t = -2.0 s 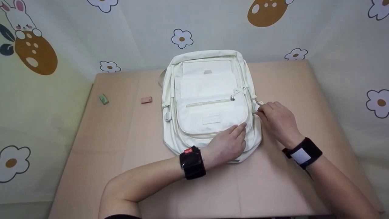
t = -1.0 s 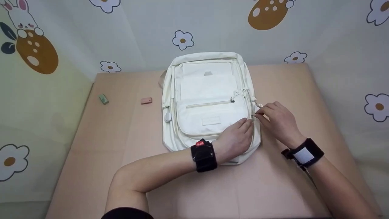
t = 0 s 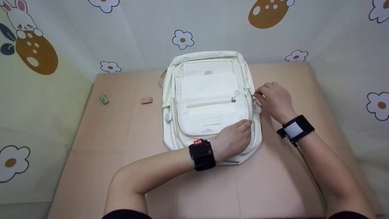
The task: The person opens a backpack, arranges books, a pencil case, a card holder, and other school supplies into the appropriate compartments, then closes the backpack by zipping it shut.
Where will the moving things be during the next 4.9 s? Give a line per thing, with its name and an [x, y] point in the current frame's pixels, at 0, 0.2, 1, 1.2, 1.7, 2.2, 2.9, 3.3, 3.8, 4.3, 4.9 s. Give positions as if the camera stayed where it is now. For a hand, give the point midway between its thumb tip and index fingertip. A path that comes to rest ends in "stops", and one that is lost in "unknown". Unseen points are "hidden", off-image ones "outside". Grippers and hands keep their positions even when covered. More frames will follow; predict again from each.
left hand: [245, 137] [245, 137] [244, 137] [244, 138] [248, 134] [244, 127] stops
right hand: [253, 97] [252, 92] [250, 90] [250, 90] [245, 88] [243, 92] [250, 95] [245, 99] [247, 101] [250, 110] [250, 111]

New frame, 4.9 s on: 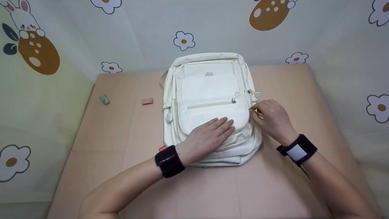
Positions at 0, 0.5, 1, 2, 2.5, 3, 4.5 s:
left hand: [225, 133] [216, 133] [215, 133] [199, 134] [198, 133] [198, 134] [187, 132]
right hand: [251, 112] [252, 114] [253, 127] [251, 130] [248, 134] [230, 141] [206, 143]

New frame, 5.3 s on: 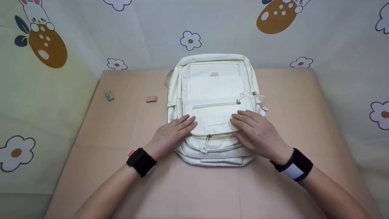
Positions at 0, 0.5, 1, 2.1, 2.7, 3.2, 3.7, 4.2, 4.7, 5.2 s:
left hand: [190, 130] [191, 133] [202, 143] [184, 142] [187, 139] [180, 137] [177, 126] [177, 126] [176, 120] [176, 105]
right hand: [230, 129] [232, 131] [232, 131] [232, 131] [206, 135] [206, 135] [207, 135] [195, 135] stops

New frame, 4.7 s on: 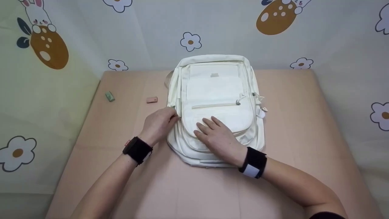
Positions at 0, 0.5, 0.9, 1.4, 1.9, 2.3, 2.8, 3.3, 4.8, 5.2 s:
pink eraser: [152, 100] [152, 100] [152, 100] [152, 100] [152, 100] [152, 100] [152, 100] [152, 100] [153, 99] [171, 92]
left hand: [175, 120] [176, 106] [176, 106] [176, 106] [176, 106] [176, 105] [176, 103] [177, 103] [151, 101] [169, 95]
right hand: [197, 136] [197, 136] [197, 136] [230, 129] [240, 121] [241, 96] [240, 74] [236, 68] stops

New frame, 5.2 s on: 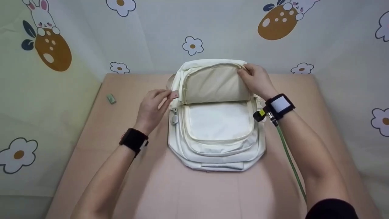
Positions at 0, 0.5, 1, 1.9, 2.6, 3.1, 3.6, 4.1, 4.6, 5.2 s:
pink eraser: [173, 95] [221, 110] stops
green eraser: [111, 99] [111, 99] [111, 99] [111, 99] [112, 99] [113, 99] [116, 97] [136, 102] [155, 112] [159, 117]
left hand: [171, 98] [218, 114] [217, 118] [170, 99] [121, 101] [112, 104] [118, 106] [136, 110] [153, 118] [156, 121]

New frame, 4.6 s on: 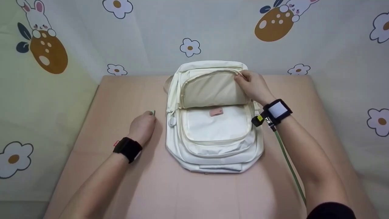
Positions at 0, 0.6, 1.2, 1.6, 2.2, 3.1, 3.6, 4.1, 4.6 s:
green eraser: [153, 114] [157, 119] [156, 119] [167, 116] [206, 115] [202, 119] [202, 119] hidden hidden
left hand: [151, 120] [154, 123] [151, 124] [166, 119] [201, 121] [187, 96] [187, 109] [187, 127] [187, 134]
right hand: [234, 80] [235, 81] [233, 80] [233, 80] [235, 82] [235, 84] [242, 99] [247, 118] [247, 130]

